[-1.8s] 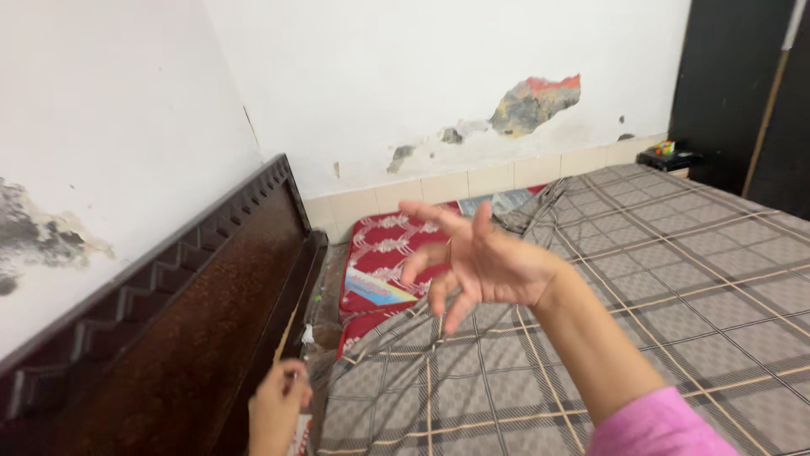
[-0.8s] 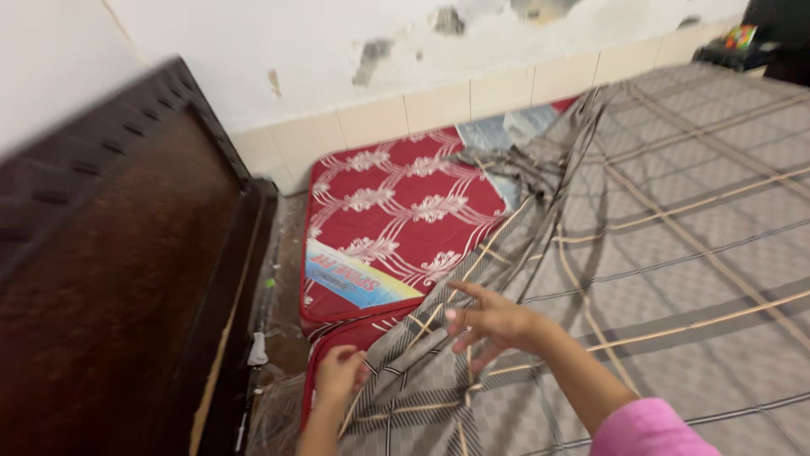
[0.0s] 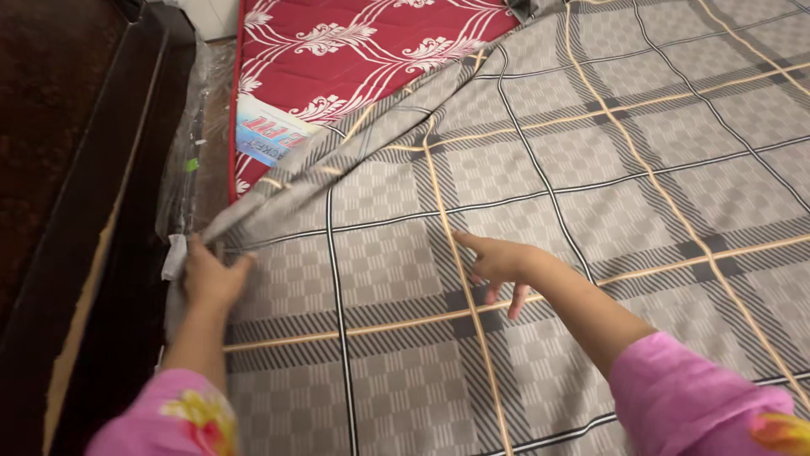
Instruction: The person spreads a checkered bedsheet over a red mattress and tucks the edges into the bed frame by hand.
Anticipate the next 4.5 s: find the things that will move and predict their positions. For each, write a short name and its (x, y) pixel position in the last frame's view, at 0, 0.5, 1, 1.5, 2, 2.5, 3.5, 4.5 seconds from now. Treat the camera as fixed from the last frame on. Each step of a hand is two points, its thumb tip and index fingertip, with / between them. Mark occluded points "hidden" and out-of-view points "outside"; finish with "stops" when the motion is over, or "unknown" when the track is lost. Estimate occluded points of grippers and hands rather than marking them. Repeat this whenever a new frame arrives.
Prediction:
grey checkered bedsheet: (544, 209) (538, 207) (539, 221) (534, 217) (584, 222) stops
left hand: (255, 255)/(196, 232) (259, 270)/(249, 270) (246, 269)/(239, 269) (392, 242)/(373, 204) (374, 227)/(329, 210) (367, 262)/(329, 246) (379, 270)/(344, 251) (413, 190)/(398, 181)
right hand: (483, 270)/(455, 233) (465, 256)/(441, 217) (475, 249)/(457, 209) (480, 248)/(479, 230) (470, 309)/(478, 288) (433, 225)/(458, 214) (446, 270)/(485, 242) (446, 223)/(457, 199)

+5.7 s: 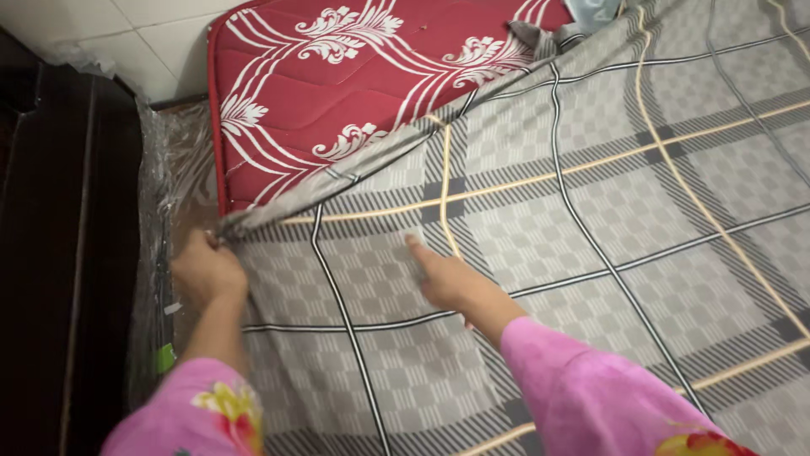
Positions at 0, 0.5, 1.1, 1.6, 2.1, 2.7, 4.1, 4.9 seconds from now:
grey checkered bedsheet: (544, 234) (561, 240) (580, 189) (580, 189) (580, 189) (580, 189) (463, 135) (385, 134)
left hand: (219, 245)/(216, 238) (307, 271)/(213, 285) (336, 330)/(261, 359) (337, 328)/(260, 349) (354, 329)/(273, 339) (381, 332)/(317, 353) (205, 220)/(216, 227) (148, 284)/(116, 299)
right hand: (433, 286)/(411, 237) (443, 301)/(437, 271) (402, 310)/(402, 261) (426, 274)/(423, 282) (448, 253)/(433, 265) (464, 264)/(452, 276) (368, 202)/(348, 165) (267, 266)/(256, 221)

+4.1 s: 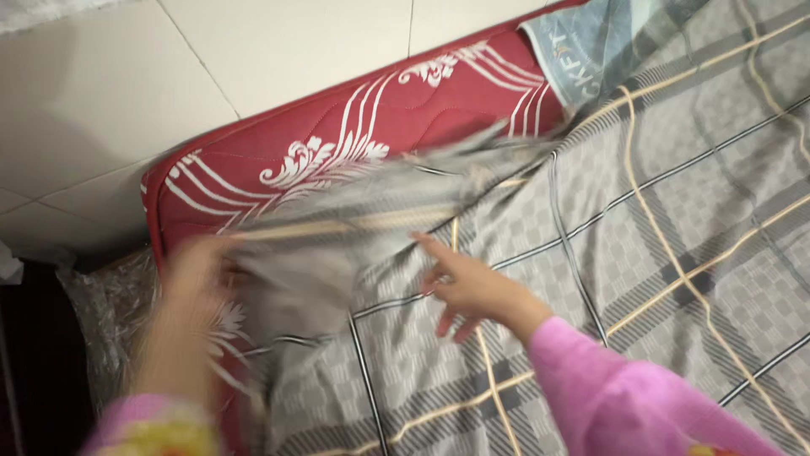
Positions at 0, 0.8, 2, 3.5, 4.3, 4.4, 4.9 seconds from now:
grey checkered bedsheet: (582, 266) (485, 223) (507, 219) (507, 219) (506, 149) (486, 125) (464, 129)
left hand: (235, 238)/(244, 246) (142, 285)/(98, 292) (349, 250)/(293, 222) (254, 297)/(203, 264) (196, 124)/(201, 129) (62, 96)/(57, 89) (126, 138)/(89, 116)
right hand: (441, 295)/(424, 236) (303, 341)/(299, 269) (414, 309)/(416, 236) (397, 212)/(431, 205) (317, 183)/(330, 133) (287, 209)/(280, 145) (298, 183)/(271, 130)

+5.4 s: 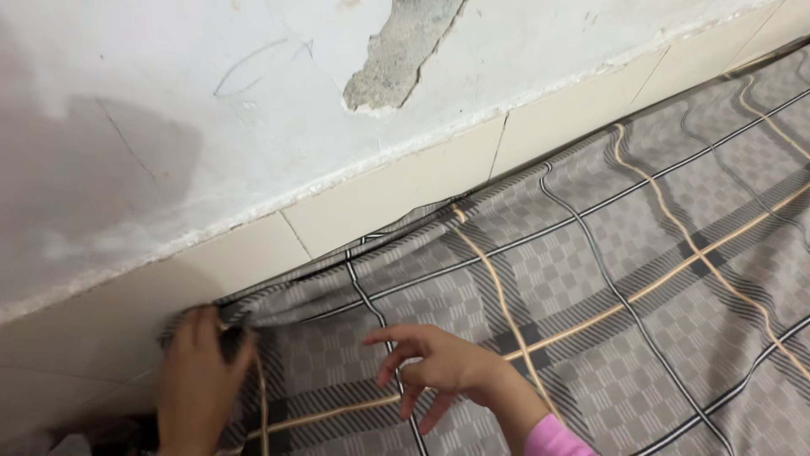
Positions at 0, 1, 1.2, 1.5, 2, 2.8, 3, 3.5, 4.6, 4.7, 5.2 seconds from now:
grey checkered bedsheet: (582, 304) (594, 296) (591, 288) (578, 280) (619, 284) (653, 279) (670, 281) (703, 292) (734, 372) (731, 370) (680, 281)
left hand: (245, 333)/(209, 308) (276, 300)/(258, 309) (272, 298)/(259, 312) (274, 302)/(261, 313) (401, 309)/(394, 253) (392, 290)/(391, 247) (387, 287)/(390, 244) (372, 289)/(366, 279) (404, 394)/(391, 334) (397, 388)/(379, 322) (397, 318)/(377, 284)
right hand: (413, 382)/(370, 337) (439, 337)/(410, 290) (442, 304)/(445, 258) (445, 293)/(462, 246) (444, 309)/(448, 267) (485, 292)/(470, 244) (481, 284)/(466, 249) (494, 276)/(471, 227) (467, 348)/(443, 308) (475, 353)/(450, 303) (462, 335)/(418, 275)

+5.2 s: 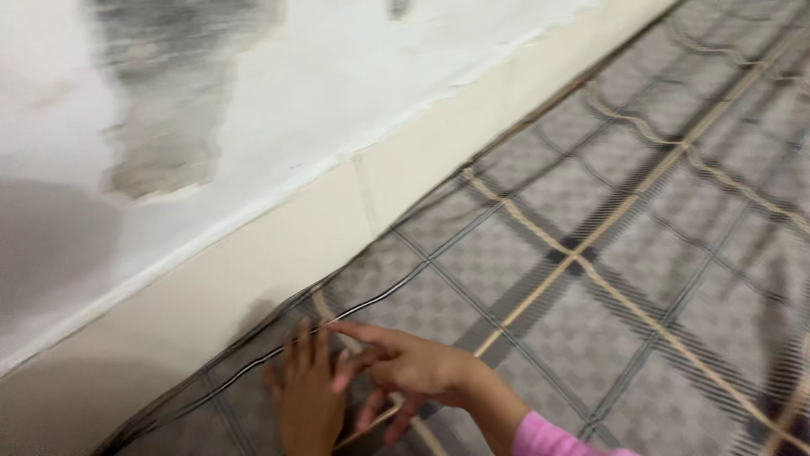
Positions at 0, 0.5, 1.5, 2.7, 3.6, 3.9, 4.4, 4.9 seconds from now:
grey checkered bedsheet: (595, 279) (538, 260) hidden hidden hidden hidden hidden hidden
left hand: (345, 360)/(319, 329) (243, 343)/(248, 361) (240, 188)/(240, 190) unknown
right hand: (383, 386)/(335, 324) (404, 320)/(368, 278) (428, 189)/(382, 156) unknown

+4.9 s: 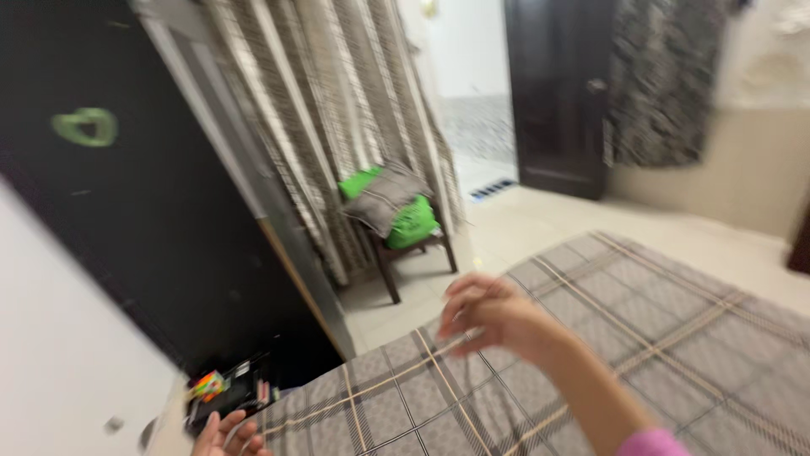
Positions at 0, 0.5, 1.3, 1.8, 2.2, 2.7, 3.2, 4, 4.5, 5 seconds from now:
left hand: (214, 410)/(238, 411) (445, 426)/(436, 421) outside/(433, 450) outside outside (511, 403)/(503, 387) (609, 386)/(591, 356) (589, 417)/(576, 388) (590, 431)/(579, 402) (593, 390)/(582, 385)
right hand: (462, 309)/(453, 295) (506, 411)/(491, 410) outside outside/(555, 430) outside/(558, 442) outside outside outside/(687, 451) (663, 450)/outside outside

